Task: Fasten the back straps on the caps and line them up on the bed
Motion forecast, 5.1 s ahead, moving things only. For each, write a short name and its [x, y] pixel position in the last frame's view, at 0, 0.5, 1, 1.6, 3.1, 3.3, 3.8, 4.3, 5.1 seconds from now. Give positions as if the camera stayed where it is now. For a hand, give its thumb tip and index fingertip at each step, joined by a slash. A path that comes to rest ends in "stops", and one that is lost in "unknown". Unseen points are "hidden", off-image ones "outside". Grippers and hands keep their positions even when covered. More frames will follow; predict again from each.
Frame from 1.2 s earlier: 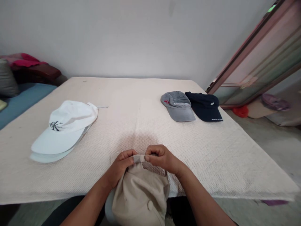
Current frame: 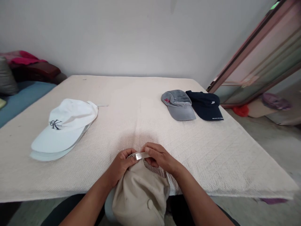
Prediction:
left hand: [139, 157]/[139, 158] [139, 159]/[140, 158] [140, 157]/[139, 157] [141, 161]/[140, 159] [140, 162]/[138, 158] [138, 160]/[139, 156] [141, 164]/[138, 161] [142, 164]/[140, 163] unknown
right hand: [145, 149]/[144, 157] [143, 155]/[142, 154] [145, 157]/[149, 159] [144, 157]/[145, 157] [146, 157]/[146, 159] [148, 154]/[147, 159] [146, 160]/[150, 162] [146, 164]/[143, 156] [145, 163]/[140, 158]

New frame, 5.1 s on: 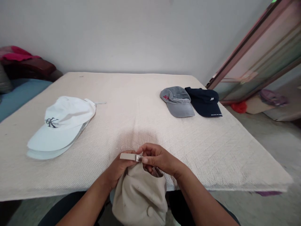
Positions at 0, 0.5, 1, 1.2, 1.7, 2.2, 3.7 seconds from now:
beige baseball cap: [139, 193] [141, 194] [141, 196] [141, 195] [142, 191] [139, 171] [153, 89]
right hand: [143, 159]/[139, 155] [145, 156]/[149, 157] [140, 158]/[146, 159] [139, 157]/[144, 160] [141, 158]/[145, 161] [156, 138]/[155, 142] [164, 104]/[166, 104]

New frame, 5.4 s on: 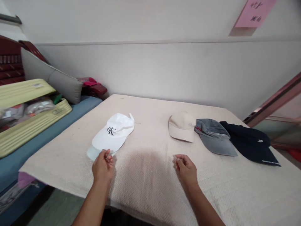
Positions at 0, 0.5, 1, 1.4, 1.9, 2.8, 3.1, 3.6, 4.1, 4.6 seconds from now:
white cap with black CK logo: [114, 131] [115, 131] [150, 140] [187, 176] [179, 206] [190, 217] [191, 218] [193, 225] outside outside
left hand: [107, 150]/[105, 151] [109, 149]/[107, 150] [153, 169]/[148, 181] [167, 185]/[169, 177] [164, 170]/[162, 174] [179, 172]/[178, 176] [180, 173]/[181, 175] [182, 175]/[182, 181] [185, 182]/[186, 185] [187, 186]/[187, 192]
right hand: [175, 158]/[176, 157] [166, 162]/[166, 160] [181, 152]/[170, 155] [217, 168]/[205, 162] [228, 209]/[203, 197] [206, 173]/[202, 177] [207, 170]/[205, 180] [200, 178]/[200, 186] [200, 184]/[197, 189] [200, 186]/[198, 193]

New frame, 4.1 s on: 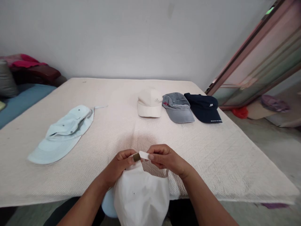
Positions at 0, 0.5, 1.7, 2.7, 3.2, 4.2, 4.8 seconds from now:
white cap with black CK logo: [141, 196] [141, 199] [140, 203] [141, 201] [141, 198] stops
left hand: [137, 158]/[140, 160] [140, 161]/[141, 165] [139, 165]/[140, 170] [141, 162]/[143, 168] [139, 160]/[133, 160] [133, 163]/[131, 165] [140, 160]/[136, 164]
right hand: [149, 155]/[148, 160] [149, 158]/[149, 164] [147, 166]/[147, 170] [145, 164]/[143, 160] [143, 161]/[142, 158] [144, 164]/[142, 162] [144, 164]/[142, 161]

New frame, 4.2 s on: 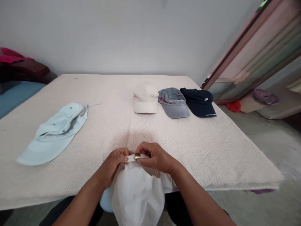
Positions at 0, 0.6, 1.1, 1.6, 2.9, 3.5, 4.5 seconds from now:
white cap with black CK logo: [137, 193] [138, 194] [137, 194] [138, 195] [135, 164] [227, 149] [226, 147]
left hand: [129, 160]/[127, 161] [135, 157]/[131, 161] [134, 158]/[127, 160] [136, 157]/[136, 163] [114, 132]/[120, 132] [150, 148]/[154, 147] [145, 149]/[146, 149]
right hand: [139, 161]/[138, 158] [140, 160]/[138, 157] [140, 161]/[137, 157] [140, 162]/[137, 157] [169, 163]/[161, 154] [257, 143]/[249, 133] [203, 150]/[206, 156]

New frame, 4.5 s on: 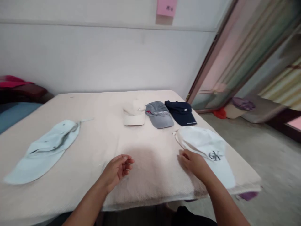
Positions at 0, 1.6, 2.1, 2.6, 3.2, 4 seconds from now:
light blue baseball cap: [46, 149] [76, 162] [69, 197] [52, 203] [79, 197] [84, 198]
left hand: [129, 158]/[130, 159] [80, 201]/[89, 175] [72, 188]/[81, 184] [64, 199]/[74, 181] [95, 162]/[100, 160] [100, 162]/[104, 157]
right hand: [183, 156]/[186, 162] [112, 139]/[106, 140] [100, 180]/[94, 177] [117, 164]/[108, 169] [118, 147]/[116, 148] [122, 153]/[119, 153]

